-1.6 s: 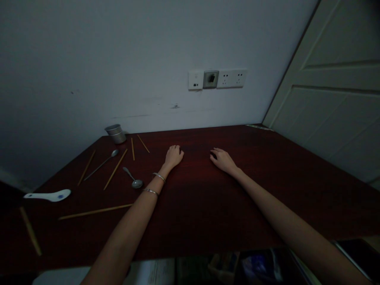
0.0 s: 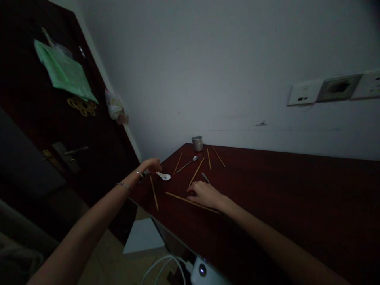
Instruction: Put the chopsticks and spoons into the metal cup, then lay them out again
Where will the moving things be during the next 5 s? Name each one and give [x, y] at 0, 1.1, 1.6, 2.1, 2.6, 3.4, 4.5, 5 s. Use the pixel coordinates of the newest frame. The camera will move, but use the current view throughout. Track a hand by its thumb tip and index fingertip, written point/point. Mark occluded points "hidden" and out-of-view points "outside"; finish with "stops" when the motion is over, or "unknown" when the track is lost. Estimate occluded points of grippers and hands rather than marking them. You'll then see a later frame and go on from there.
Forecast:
wooden chopstick: [154, 192] hidden [207, 172] [278, 190] [281, 194] [277, 195] [268, 196] [267, 202]
wooden chopstick: [192, 203] [191, 198] [251, 179] [295, 194] [290, 198] [283, 199] [273, 201] [272, 207]
right hand: [189, 199]/[188, 196] [194, 200]/[191, 199] [247, 175]/[245, 174] [292, 187]/[289, 185] [284, 188]/[280, 188] [279, 190]/[278, 188] [270, 187]/[271, 185] [267, 195]/[268, 188]

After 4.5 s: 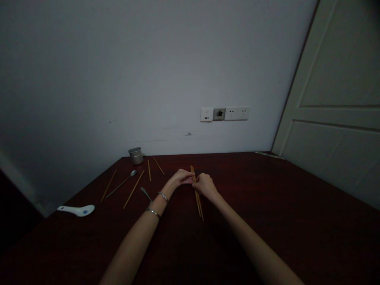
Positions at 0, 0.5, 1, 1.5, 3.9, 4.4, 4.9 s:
wooden chopstick: [196, 192] [196, 198] stops
wooden chopstick: [198, 195] [198, 200] [197, 204] stops
darker wooden chopstick: [109, 185] [109, 185] [109, 185] [109, 185] hidden [106, 182] [141, 163]
light wooden chopstick: [149, 170] [149, 170] [149, 170] [149, 170] [149, 172] [151, 169] [165, 161]
left hand: [195, 175]/[194, 177] [194, 177]/[191, 182] [193, 183]/[192, 187] [194, 182]/[192, 186] unknown
right hand: [195, 185]/[196, 183] [195, 192]/[195, 186] [194, 191]/[194, 190] [192, 185]/[194, 188] [148, 171]/[148, 169] [151, 167]/[152, 167] [165, 159]/[165, 159]

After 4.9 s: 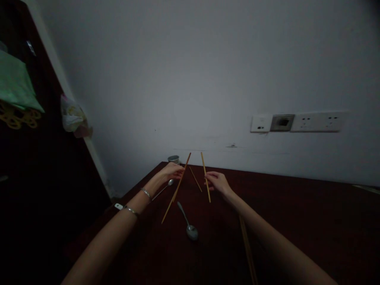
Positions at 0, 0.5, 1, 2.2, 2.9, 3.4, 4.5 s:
darker wooden chopstick: [182, 177] [230, 187] [245, 200] [242, 205] [246, 211] [248, 215] [259, 246]
light wooden chopstick: [206, 177] [237, 191] [246, 201] [244, 207] [248, 212] [251, 216] [262, 248]
left hand: [185, 170]/[185, 172] [227, 177]/[226, 177] [241, 188]/[241, 189] [245, 192]/[241, 195] [249, 195]/[244, 199] [251, 199]/[245, 204] [235, 194]/[238, 199]
right hand: [206, 175]/[205, 175] [236, 188]/[235, 186] [243, 197]/[243, 196] [241, 205]/[242, 203] [244, 203]/[246, 202] [246, 210]/[249, 213] [259, 240]/[259, 231]

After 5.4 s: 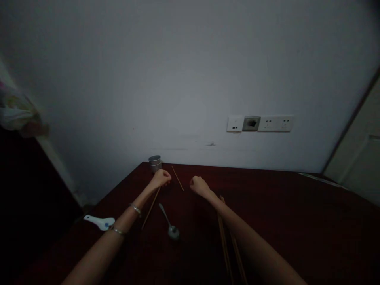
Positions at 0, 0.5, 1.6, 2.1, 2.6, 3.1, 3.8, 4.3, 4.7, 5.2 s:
light wooden chopstick: [151, 207] [151, 207] [163, 186] [202, 190] [240, 206] [247, 212] [247, 214] [246, 214] [244, 216] [246, 219]
darker wooden chopstick: [178, 178] [177, 177] [193, 173] [229, 190] [250, 208] [251, 213] [250, 215] [248, 216] [247, 218] [248, 220]
left hand: [170, 179]/[171, 180] [157, 194]/[154, 195] [167, 177]/[166, 179] [205, 180]/[204, 182] [237, 192]/[236, 195] [242, 195]/[240, 198] [243, 196]/[241, 196] [244, 194]/[240, 195] [244, 196]/[239, 196] [244, 196]/[240, 198]
right hand: [194, 187]/[191, 186] [177, 180]/[179, 180] [195, 174]/[194, 175] [230, 192]/[229, 191] [247, 210]/[246, 210] [248, 214]/[246, 214] [247, 216]/[246, 215] [245, 217]/[245, 216] [240, 212]/[239, 207] [245, 217]/[242, 215]

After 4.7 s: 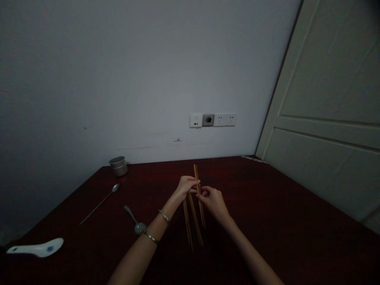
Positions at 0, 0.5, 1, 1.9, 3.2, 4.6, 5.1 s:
light wooden chopstick: [199, 196] [201, 197] [203, 209] [204, 211] stops
darker wooden chopstick: [201, 197] [203, 198] [205, 210] [207, 212] stops
left hand: [202, 181]/[198, 182] [202, 181]/[199, 183] [187, 174]/[186, 179] [175, 171]/[175, 174] [175, 175]/[176, 177] [179, 177]/[180, 179] [182, 180]/[183, 181]
right hand: [198, 195]/[198, 191] [202, 197]/[200, 197] [203, 208]/[204, 203] [204, 209]/[205, 207] [203, 208]/[205, 207] [197, 208]/[196, 206] [193, 207]/[194, 201]

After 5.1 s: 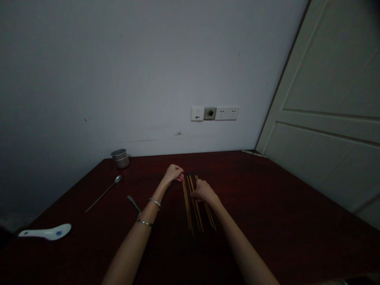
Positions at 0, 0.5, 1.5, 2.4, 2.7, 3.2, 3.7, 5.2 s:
light wooden chopstick: [197, 203] [204, 202] [204, 204] [205, 194] [209, 191] [209, 193] [215, 195] hidden
light wooden chopstick: [204, 203] [204, 203] [208, 204] [211, 195] [212, 193] [210, 194] [216, 196] hidden
left hand: [183, 172]/[184, 174] [197, 184]/[195, 183] [202, 186]/[199, 182] [200, 175]/[198, 182] [203, 173]/[203, 180] [205, 176]/[205, 182] [200, 185]/[197, 184] [191, 188]/[188, 184]
right hand: [194, 197]/[195, 192] [208, 192]/[209, 193] [210, 193]/[212, 194] [208, 187]/[212, 192] [210, 182]/[209, 187] [208, 185]/[208, 187] [213, 189]/[214, 191] [202, 200]/[205, 196]

